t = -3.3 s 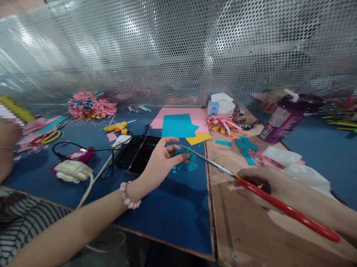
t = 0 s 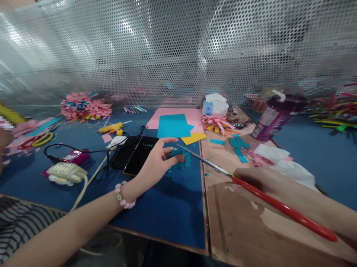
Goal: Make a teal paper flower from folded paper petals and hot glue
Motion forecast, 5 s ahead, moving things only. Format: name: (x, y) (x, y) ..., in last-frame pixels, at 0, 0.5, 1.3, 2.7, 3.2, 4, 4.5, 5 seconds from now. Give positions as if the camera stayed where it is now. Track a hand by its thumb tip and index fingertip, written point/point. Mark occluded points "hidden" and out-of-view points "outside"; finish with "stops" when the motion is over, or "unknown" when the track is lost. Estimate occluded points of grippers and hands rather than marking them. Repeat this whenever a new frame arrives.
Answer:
large scissors with red and yellow handles: (233, 177) (232, 178) (231, 179) (231, 166) (231, 170) (230, 174) stops
left hand: (184, 156)/(177, 141) (187, 157)/(177, 143) (187, 156)/(178, 143) (186, 156)/(179, 152) (182, 152)/(174, 149) stops
right hand: (242, 187)/(247, 196) (242, 190)/(248, 198) (243, 190)/(247, 197) (229, 176)/(239, 183) unknown

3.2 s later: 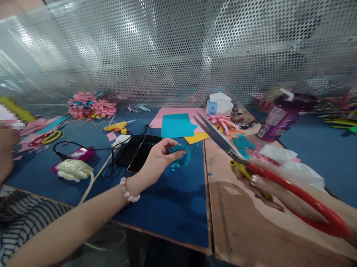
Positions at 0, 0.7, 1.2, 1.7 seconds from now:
left hand: (186, 152)/(178, 148) (187, 153)/(179, 148) (190, 156)/(180, 150) (190, 158)/(179, 150)

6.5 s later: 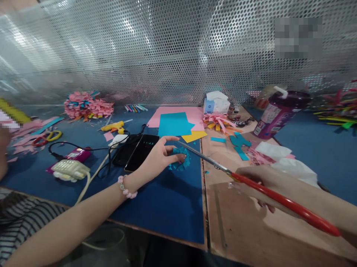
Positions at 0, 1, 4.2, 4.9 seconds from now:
left hand: (186, 156)/(179, 141) (188, 158)/(180, 138) (183, 150)/(177, 148) (186, 156)/(177, 149)

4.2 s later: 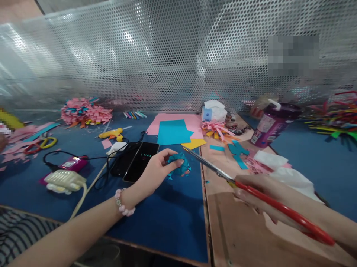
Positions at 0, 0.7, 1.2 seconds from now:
left hand: (184, 161)/(178, 158) (188, 167)/(178, 158) (186, 164)/(176, 149)
right hand: (240, 192)/(248, 202) (244, 198)/(250, 207) (233, 200)/(245, 206)

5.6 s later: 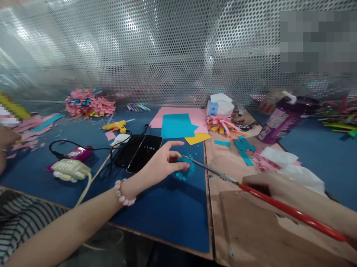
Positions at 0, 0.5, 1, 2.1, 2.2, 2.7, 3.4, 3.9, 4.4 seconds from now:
large scissors with red and yellow handles: (239, 184) (240, 184) (241, 184) (241, 190) stops
teal paper flower: (184, 168) (183, 161) (183, 160) (185, 162) stops
left hand: (190, 164)/(184, 145) (189, 158)/(183, 154) (187, 155)/(181, 153) (189, 157)/(180, 156) stops

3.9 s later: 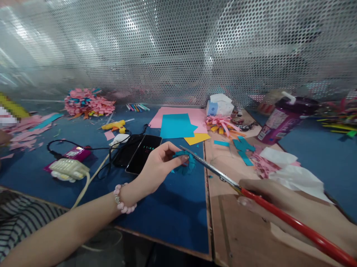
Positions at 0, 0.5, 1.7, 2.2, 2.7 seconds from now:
left hand: (188, 157)/(180, 156) (188, 157)/(181, 156) (188, 155)/(178, 155) (185, 151)/(178, 148) (186, 151)/(178, 149)
right hand: (242, 188)/(238, 189) (241, 192)/(256, 207) (236, 189)/(231, 183) unknown

